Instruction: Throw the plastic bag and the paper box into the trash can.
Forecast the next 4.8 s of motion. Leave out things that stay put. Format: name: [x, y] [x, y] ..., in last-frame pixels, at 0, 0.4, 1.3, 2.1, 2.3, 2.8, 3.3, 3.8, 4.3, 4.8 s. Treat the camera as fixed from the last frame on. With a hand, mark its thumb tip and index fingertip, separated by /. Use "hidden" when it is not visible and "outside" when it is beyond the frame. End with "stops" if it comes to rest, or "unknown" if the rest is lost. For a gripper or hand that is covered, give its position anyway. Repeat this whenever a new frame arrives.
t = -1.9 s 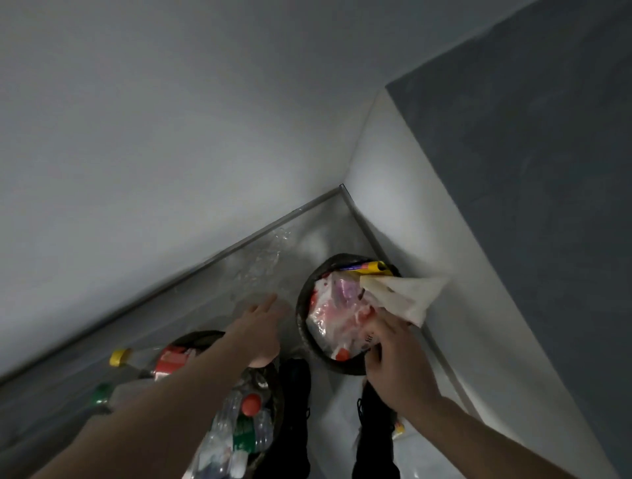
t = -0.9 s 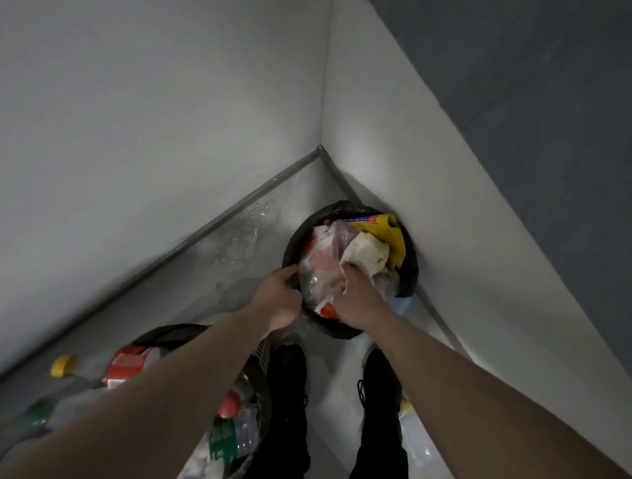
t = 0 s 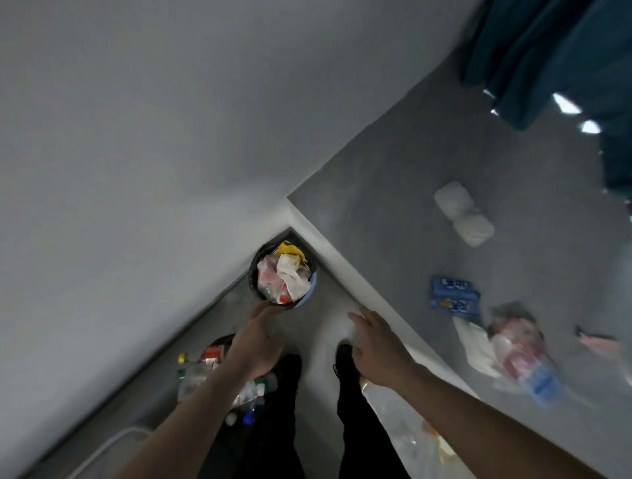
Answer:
clear plastic bag: [409, 441] [409, 441] [409, 441] [409, 441] [409, 441] [409, 441] [409, 441] [409, 441] [394, 455] outside
white card with yellow packet: hidden hidden [460, 446] [460, 446] [460, 446] [460, 446] [460, 446] [460, 446] [447, 441] outside
left hand: [275, 337]/[286, 311] [255, 414]/[271, 355] outside outside outside outside outside outside/[412, 451] [407, 464]/[408, 459] outside
right hand: [358, 345]/[352, 310] [413, 452]/[429, 389] outside outside outside outside outside [466, 468]/[478, 453] [446, 445]/[455, 442] outside

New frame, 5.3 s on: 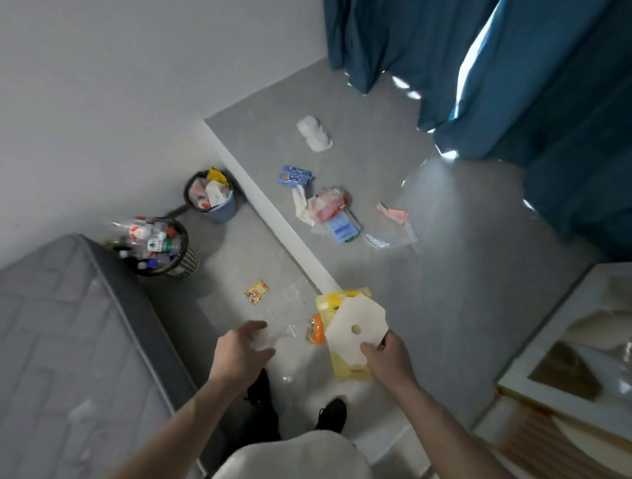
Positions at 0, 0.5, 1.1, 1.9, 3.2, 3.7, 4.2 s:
clear plastic bag: [269, 338] [215, 300] [83, 218] [126, 134] [185, 159] [199, 176] [192, 178]
white card with yellow packet: [354, 330] [325, 289] [228, 220] [236, 136] [214, 172] [221, 184] [212, 180]
left hand: [273, 351]/[267, 327] [204, 300]/[211, 286] [89, 222]/[90, 210] [124, 145]/[124, 142] [177, 160]/[182, 161] [196, 169]/[193, 172] [188, 180]/[189, 179]
right hand: [365, 348]/[363, 335] [335, 312]/[332, 299] [234, 234]/[229, 220] [240, 140]/[240, 133] [214, 166]/[214, 163] [219, 179]/[221, 177] [208, 176]/[216, 175]

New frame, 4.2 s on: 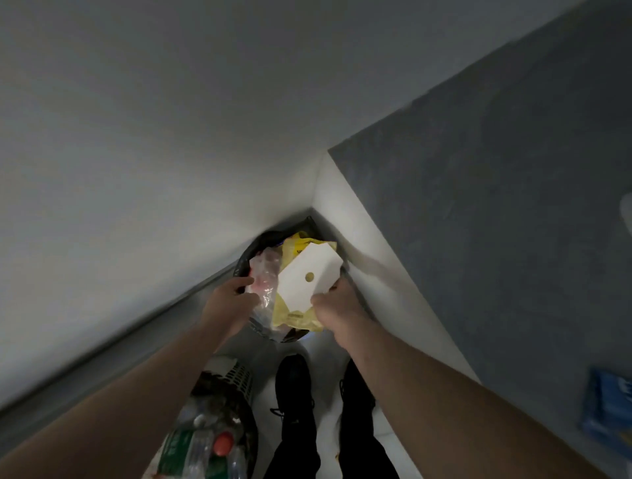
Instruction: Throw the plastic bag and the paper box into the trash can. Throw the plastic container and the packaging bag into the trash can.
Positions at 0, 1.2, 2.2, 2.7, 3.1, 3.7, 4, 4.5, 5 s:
white plastic container: [627, 212] [627, 212] [601, 246] [536, 259] [508, 329] [517, 390] outside outside outside
blue snack bag: [609, 409] [609, 409] [617, 424] outside outside outside outside outside outside
left hand: [259, 300]/[255, 280] [510, 336]/[534, 302] outside [595, 322]/[589, 252] [559, 375]/[557, 326] outside/[539, 382] outside outside outside
right hand: [315, 301]/[325, 280] outside/[624, 438] outside outside outside outside outside outside outside

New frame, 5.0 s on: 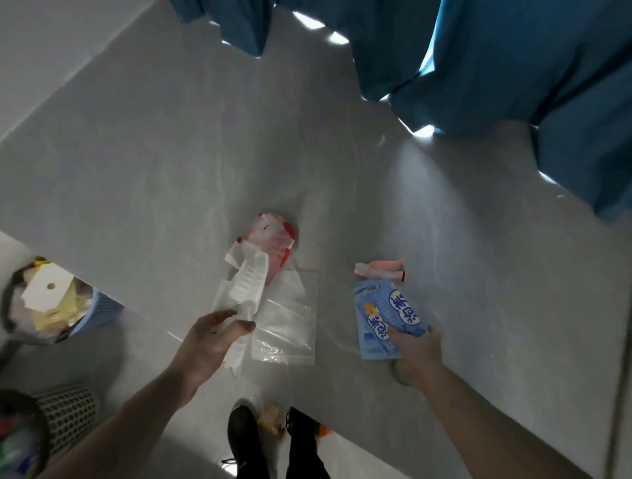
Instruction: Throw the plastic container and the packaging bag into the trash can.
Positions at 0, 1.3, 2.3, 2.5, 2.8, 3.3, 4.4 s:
white plastic container: [244, 301] hidden hidden hidden hidden outside [11, 289]
blue snack bag: [390, 314] outside outside outside outside outside outside

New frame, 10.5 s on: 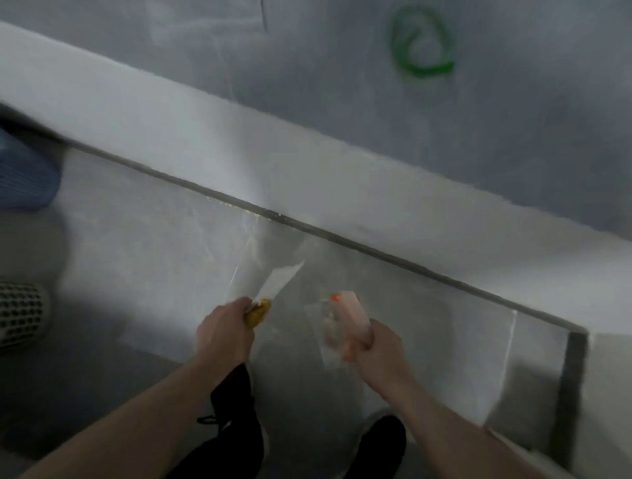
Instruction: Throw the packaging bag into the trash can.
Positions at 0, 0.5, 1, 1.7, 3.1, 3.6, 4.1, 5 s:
small yellow snack packet: [258, 312] hidden hidden hidden hidden hidden outside outside
orange wrapper with clear plastic: [349, 320] hidden outside outside hidden hidden outside outside

